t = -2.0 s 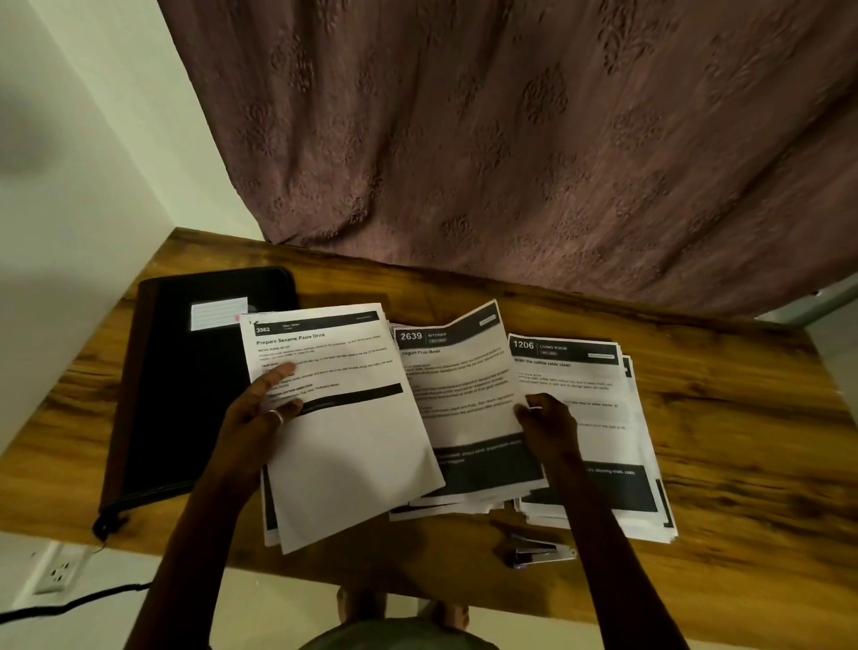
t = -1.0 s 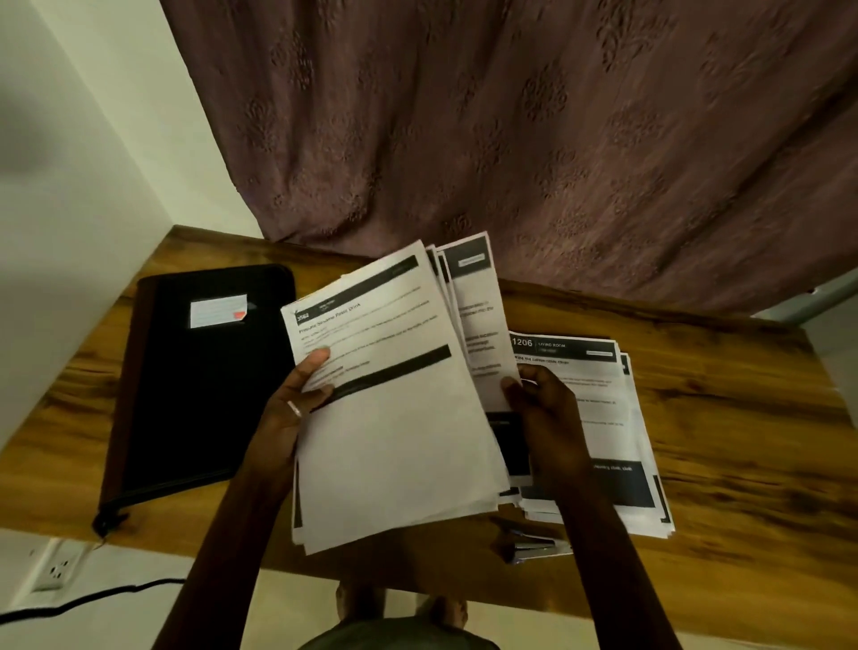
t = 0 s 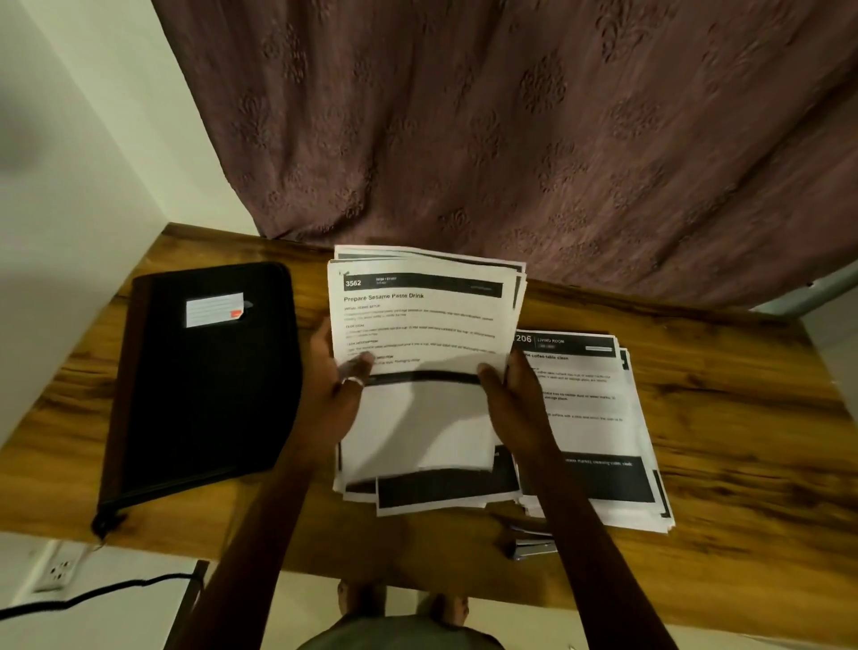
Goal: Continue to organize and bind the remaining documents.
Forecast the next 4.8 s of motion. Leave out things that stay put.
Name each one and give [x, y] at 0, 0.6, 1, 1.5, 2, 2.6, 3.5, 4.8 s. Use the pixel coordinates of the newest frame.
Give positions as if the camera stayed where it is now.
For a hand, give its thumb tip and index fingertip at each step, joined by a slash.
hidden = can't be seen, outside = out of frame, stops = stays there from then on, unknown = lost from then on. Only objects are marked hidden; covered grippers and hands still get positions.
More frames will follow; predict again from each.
"Prepare Sesame Paste Drink" paper packet: [421, 371] [447, 356] [442, 367] [442, 371] [448, 394] [431, 483] [435, 511] [391, 451]
small metal stapler: [532, 544] [532, 544] [532, 544] [532, 544] [532, 544] [532, 544] hidden [529, 505]
left hand: [373, 353]/[352, 314] [392, 348]/[372, 316] [383, 329]/[360, 309] [364, 304]/[359, 290] [385, 317]/[345, 277] [392, 427]/[393, 400] [401, 473]/[401, 442] [357, 440]/[365, 396]
right hand: [482, 367]/[490, 350] [499, 366]/[523, 340] [502, 372]/[516, 339] [502, 362]/[509, 336] [515, 342]/[517, 320] [491, 421]/[496, 401] [495, 466]/[506, 435] [525, 515]/[519, 497]

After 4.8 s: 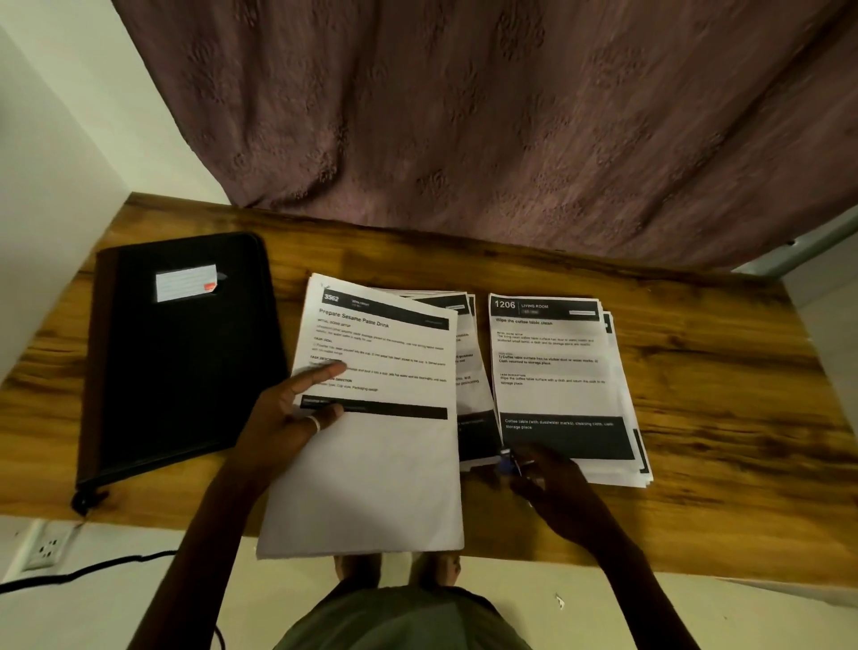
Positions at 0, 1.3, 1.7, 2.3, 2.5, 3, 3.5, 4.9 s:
"Prepare Sesame Paste Drink" paper packet: [373, 418] [386, 446] [390, 447] [392, 450] [390, 449] [394, 451] [394, 402] [550, 384]
small metal stapler: [511, 465] [419, 303] [431, 310] [424, 306] [420, 304] [424, 306] [512, 318] [624, 368]
left hand: [337, 409]/[343, 364] [371, 423]/[371, 337] [369, 429]/[366, 338] [371, 427]/[369, 340] [370, 425]/[371, 341] [379, 428]/[382, 348] [361, 387]/[345, 318] [514, 366]/[510, 341]
right hand: [508, 476]/[502, 458] [435, 319]/[418, 298] [439, 328]/[419, 299] [420, 321]/[405, 304] [417, 321]/[402, 306] [417, 325]/[406, 310] [499, 294]/[495, 291] [600, 374]/[620, 364]

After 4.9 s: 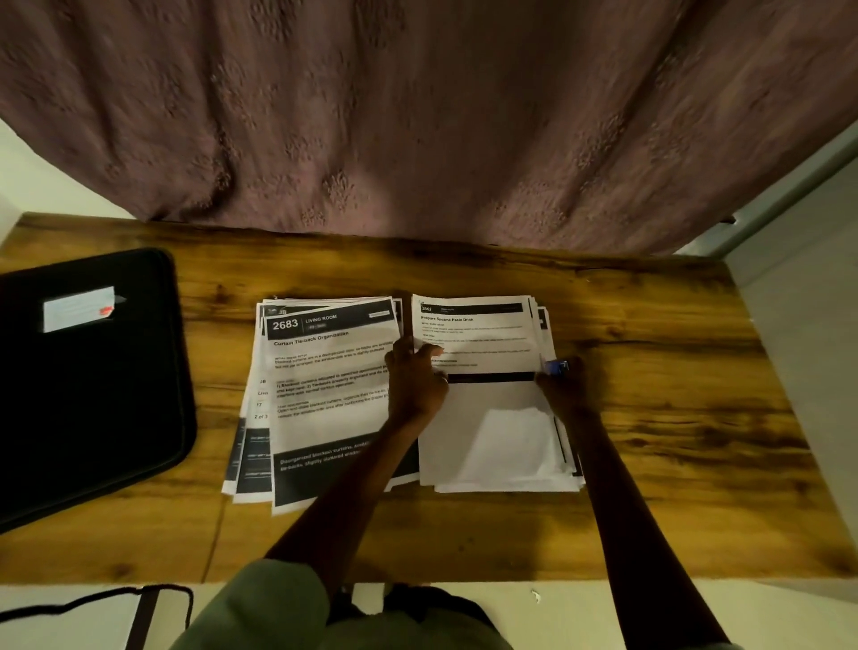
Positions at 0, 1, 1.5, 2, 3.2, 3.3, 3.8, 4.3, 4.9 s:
"Prepare Sesame Paste Drink" paper packet: [483, 389] [413, 393] stops
small metal stapler: [556, 367] [382, 549] [264, 542] stops
printed sheet 2683: [338, 399] [336, 393] [326, 403] [328, 401] [332, 402] [332, 402] [334, 402] [308, 396] [253, 416]
left hand: [440, 374]/[436, 347] [338, 460]/[329, 420] [312, 461]/[303, 415] [288, 436]/[256, 400] [250, 405]/[242, 397] [252, 395]/[243, 395] [273, 407]/[254, 396] [256, 394]/[246, 386] [201, 419]/[209, 406]
right hand: [533, 374]/[555, 362] [436, 530]/[433, 498] [382, 420]/[398, 406] [370, 410]/[389, 392] [389, 404]/[395, 396] [389, 404]/[395, 397] [385, 405]/[396, 398] [358, 392]/[362, 384] [370, 379]/[383, 380]

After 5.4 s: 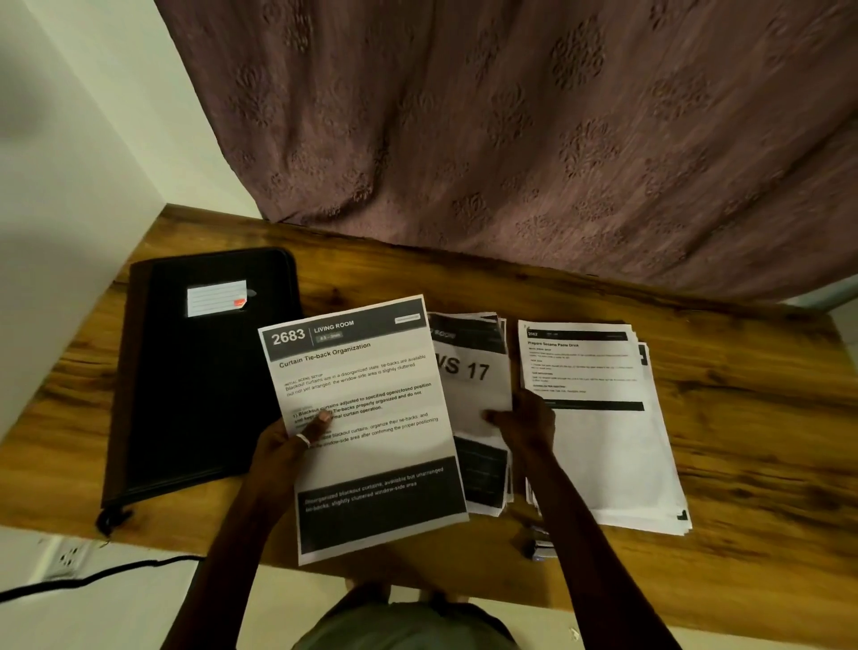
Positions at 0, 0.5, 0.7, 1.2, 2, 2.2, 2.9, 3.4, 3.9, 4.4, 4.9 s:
printed sheet 2683: [369, 426] [360, 427] [361, 426] [348, 417] [371, 418] [364, 410] [324, 361] hidden hidden hidden hidden
WS 17 Living Room sheet: [472, 405] [514, 383] [552, 353] [486, 405] [554, 355] [572, 345] [406, 421] [387, 430] [380, 428] [369, 419] [353, 429]
WS 08 Bedroom 3 sheet: hidden [458, 303] [485, 291] [475, 454] [475, 454] [475, 454] [475, 454] [490, 412] [499, 388] [565, 358] [473, 400]
left hand: [325, 422]/[328, 417] [316, 417]/[316, 408] [318, 417]/[319, 407] [301, 417]/[305, 409] [334, 407]/[336, 398] [331, 400]/[328, 391] [330, 388]/[353, 384] [331, 404]/[341, 402] [321, 401]/[332, 396] [308, 396]/[310, 376] [322, 399]/[337, 368]
right hand: [484, 410]/[505, 393] [577, 374]/[578, 364] [607, 365]/[616, 351] [529, 397]/[537, 387] [627, 357]/[622, 360] [667, 350]/[660, 357] [468, 395]/[472, 389] [511, 390]/[532, 382] [550, 373]/[559, 369] [652, 350]/[641, 357] [536, 370]/[531, 367]

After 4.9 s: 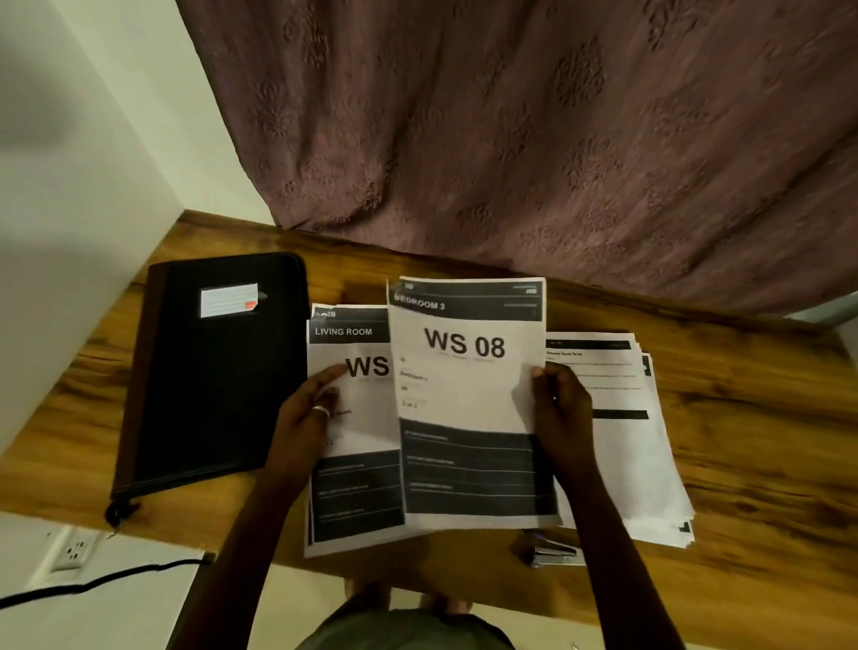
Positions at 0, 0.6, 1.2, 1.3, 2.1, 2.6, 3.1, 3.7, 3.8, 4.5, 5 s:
WS 17 Living Room sheet: [357, 429] [328, 343] hidden hidden hidden hidden hidden hidden hidden hidden hidden
WS 08 Bedroom 3 sheet: [473, 402] [418, 427] [355, 418] [346, 418] [333, 401] [387, 438] [356, 432] [334, 454] [337, 453] [356, 454] [365, 457]
printed sheet 2384: [464, 409] [464, 409] [464, 409] [464, 409] [480, 384] [458, 330] [427, 379] [422, 433] [427, 432] hidden hidden
printed sheet 2763: hidden hidden hidden hidden [411, 344] [411, 344] [411, 344] [463, 403] [471, 402] [627, 232] [473, 322]
left hand: [327, 398]/[343, 369] [368, 410]/[355, 371] [298, 409]/[299, 375] [286, 406]/[286, 373] [261, 397]/[260, 363] [325, 399]/[330, 379] [306, 420]/[306, 395] [287, 426]/[285, 400] [289, 425]/[288, 400] [309, 422]/[306, 399] [321, 423]/[317, 401]
right hand: [538, 376]/[533, 373] [489, 388]/[491, 378] [488, 407]/[512, 406] [478, 416]/[512, 404] [520, 386]/[524, 373] [487, 373]/[483, 359] [491, 389]/[497, 396] [498, 414]/[511, 408] [511, 406]/[517, 406] [650, 292]/[640, 306] [534, 331]/[529, 326]

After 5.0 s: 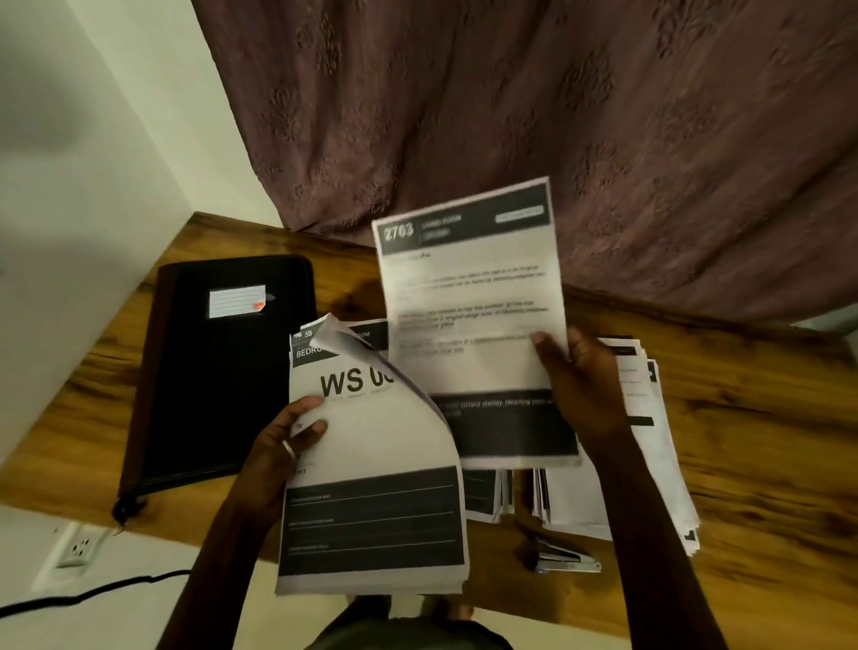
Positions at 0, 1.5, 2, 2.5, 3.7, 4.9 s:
WS 08 Bedroom 3 sheet: [371, 458] [364, 434] [384, 434] [403, 434] [431, 371] [317, 438]
WS 13 Balcony sheet: [480, 490] [475, 405] [485, 379] [498, 349] hidden hidden
left hand: [328, 424]/[324, 402] [311, 419]/[309, 392] unknown
right hand: [540, 335]/[536, 330] [489, 431]/[517, 411] unknown

